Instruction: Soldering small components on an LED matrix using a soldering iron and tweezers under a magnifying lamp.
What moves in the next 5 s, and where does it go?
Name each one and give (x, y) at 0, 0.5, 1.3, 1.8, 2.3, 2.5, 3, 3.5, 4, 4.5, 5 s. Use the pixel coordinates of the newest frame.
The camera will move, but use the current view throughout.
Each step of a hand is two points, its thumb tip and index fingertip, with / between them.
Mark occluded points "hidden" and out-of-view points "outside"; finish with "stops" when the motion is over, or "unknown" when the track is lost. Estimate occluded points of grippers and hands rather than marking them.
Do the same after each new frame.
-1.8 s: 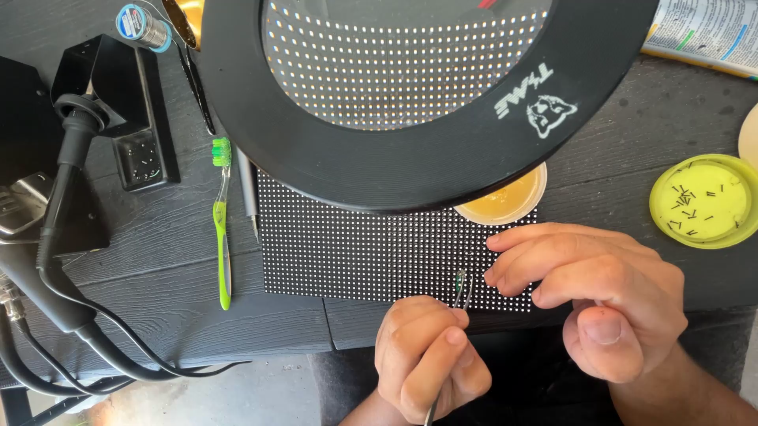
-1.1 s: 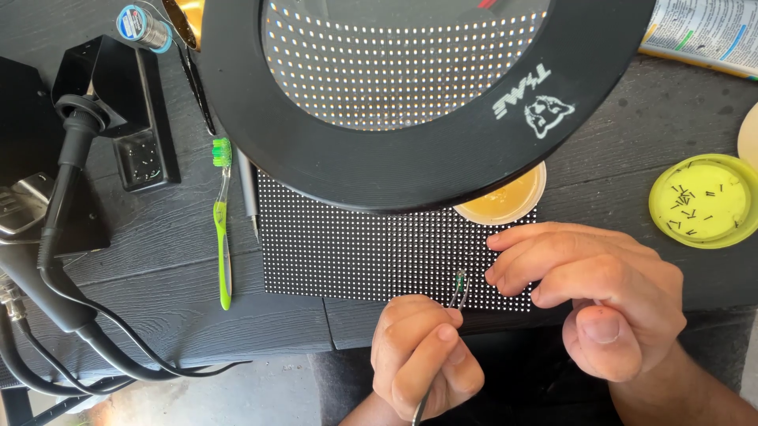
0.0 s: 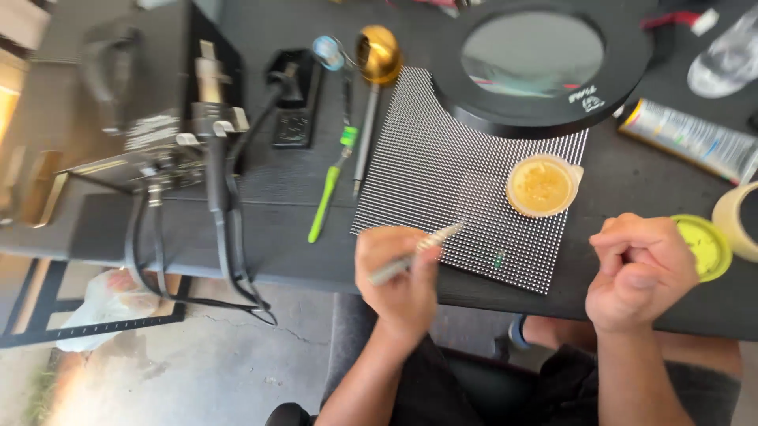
silver curved tweezers: (415, 253) (502, 301) (646, 284) (699, 282) (709, 334) (699, 320) (706, 255) (659, 231) (648, 253) (580, 235) (567, 231)
black soldering iron: (268, 97) (268, 97) (268, 97) (264, 111) (294, 238) (321, 262) (391, 269) (460, 185) (383, 234) (421, 268) (458, 300)
left hand: (429, 248)/(417, 248) (498, 391)/(471, 322) (263, 153)/(251, 150) (233, 150)/(262, 136) (221, 340)/(252, 291) (235, 352)/(277, 325) (369, 315)/(353, 303) (529, 202)/(536, 199) (331, 258)/(350, 224) (386, 264)/(382, 246) (443, 291)/(460, 290)
right hand: (643, 275)/(600, 241) (505, 303)/(489, 290) (617, 281)/(587, 266) (688, 280)/(642, 286) (678, 331)/(642, 313) (673, 312)/(632, 303) (698, 255)/(662, 229) (645, 229)/(613, 200) (612, 246)/(612, 234) (555, 229)/(539, 219) (531, 233)/(535, 225)

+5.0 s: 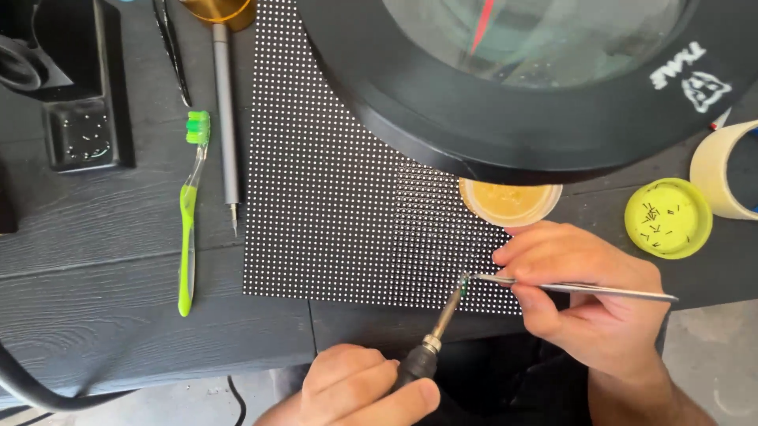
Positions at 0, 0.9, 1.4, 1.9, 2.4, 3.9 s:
black soldering iron: (417, 367) (420, 351) (422, 352) (425, 358) (426, 357) (422, 349)
left hand: (401, 396)/(424, 387) (406, 348)/(433, 375) (417, 347)/(432, 369) (434, 355)/(434, 373) (441, 361)/(434, 374) (419, 361)/(435, 369)

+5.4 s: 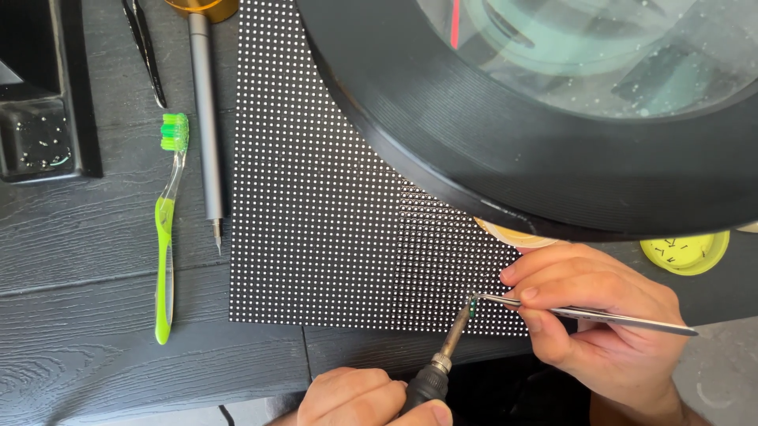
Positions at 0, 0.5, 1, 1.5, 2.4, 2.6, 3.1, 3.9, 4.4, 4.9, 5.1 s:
black soldering iron: (426, 387) (424, 383) (424, 381) (424, 381) (425, 384) (425, 384) (425, 381) (417, 373) stops
left hand: (429, 404)/(442, 406) (427, 403)/(440, 406) (418, 406)/(438, 406) (415, 409)/(438, 404) (428, 404)/(440, 407) (425, 406)/(439, 406) (422, 407)/(437, 403) (402, 420)/(424, 396) (410, 411)/(432, 400) (410, 417)/(427, 397) (405, 420)/(426, 398)

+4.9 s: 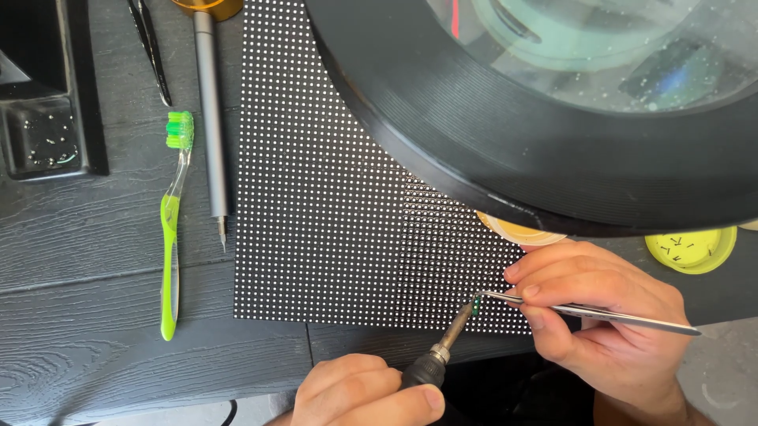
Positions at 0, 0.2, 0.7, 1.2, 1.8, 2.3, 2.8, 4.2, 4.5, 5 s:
silver curved tweezers: (590, 311) (591, 311) (591, 311) (591, 311) (591, 311) (589, 309) (587, 308) (702, 315) (601, 255) (352, 201)
black soldering iron: (423, 374) (422, 373) (411, 359) (405, 355) (432, 383) (430, 382) (421, 371) outside outside outside
left hand: (414, 413)/(431, 394) (410, 416)/(431, 395) (371, 419)/(347, 406) (381, 405)/(330, 404) (436, 406)/(445, 404) (429, 407)/(442, 403) (407, 411)/(428, 390) outside outside outside
right hand: (526, 308)/(529, 300) (527, 307)/(530, 300) (527, 306)/(530, 299) (527, 307)/(531, 300) (527, 307)/(531, 300) (527, 306)/(533, 299) (528, 306)/(533, 300) outside/(704, 347) (656, 385)/(599, 366) (279, 390)/(289, 359)

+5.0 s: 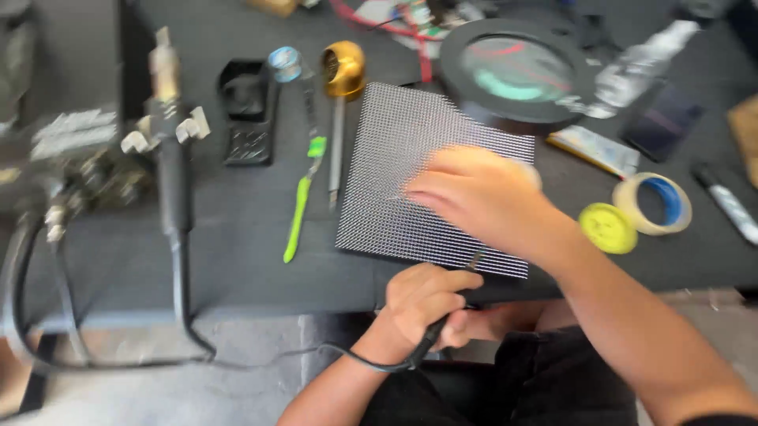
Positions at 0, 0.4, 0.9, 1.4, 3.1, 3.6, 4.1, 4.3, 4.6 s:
silver curved tweezers: (412, 193) (397, 179) (407, 172) stops
black soldering iron: (448, 308) (472, 302) (483, 293) (462, 301) (437, 305) (460, 264) (464, 239) (459, 250) (455, 254)
blue spool of solder wire: (285, 64) (285, 64) (285, 64) (285, 64) (367, 105) (530, 238) (526, 236) stops
left hand: (461, 314)/(457, 309) (478, 323)/(463, 311) (483, 316)/(463, 313) (468, 317)/(460, 312) (452, 310)/(447, 307) (455, 290)/(444, 293) (450, 270)/(453, 244) (447, 257)/(461, 261) (448, 265)/(454, 257)
right hand: (414, 201)/(413, 200) (415, 194)/(414, 183) (637, 246)/(626, 256) (601, 244)/(627, 239) (465, 127)/(489, 62) (531, 247)/(532, 214) (523, 244)/(530, 221) stops

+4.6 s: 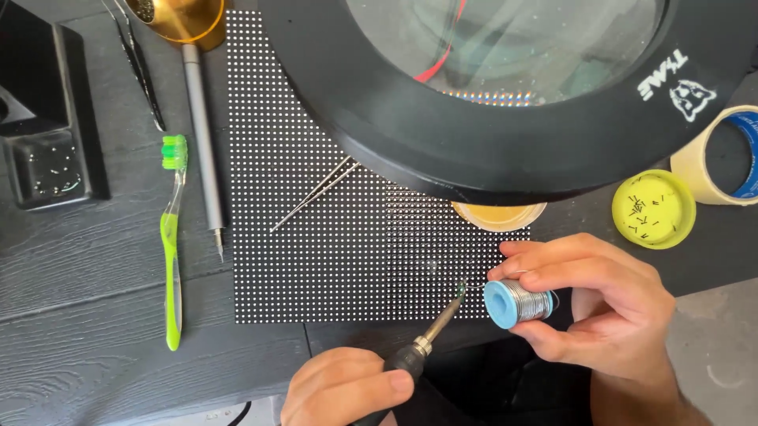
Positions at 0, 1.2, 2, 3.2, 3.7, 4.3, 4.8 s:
silver curved tweezers: (322, 187) (322, 187) (322, 187) (322, 187) (322, 187) (280, 223) (632, 335)
black soldering iron: (403, 367) (405, 353) (403, 354) outside outside outside outside
blue spool of solder wire: (518, 303) (537, 305) (538, 305) (640, 187) (599, 169) (559, 151) (559, 151)
left hand: (391, 393)/(400, 381) (362, 401)/(320, 393) (380, 399)/(320, 392) outside outside outside outside
right hand: (513, 325)/(527, 283) (531, 328)/(549, 283) (532, 326)/(551, 285) (629, 195)/(680, 209) (511, 285)/(491, 267) (300, 238)/(287, 270) (602, 374)/(611, 353)

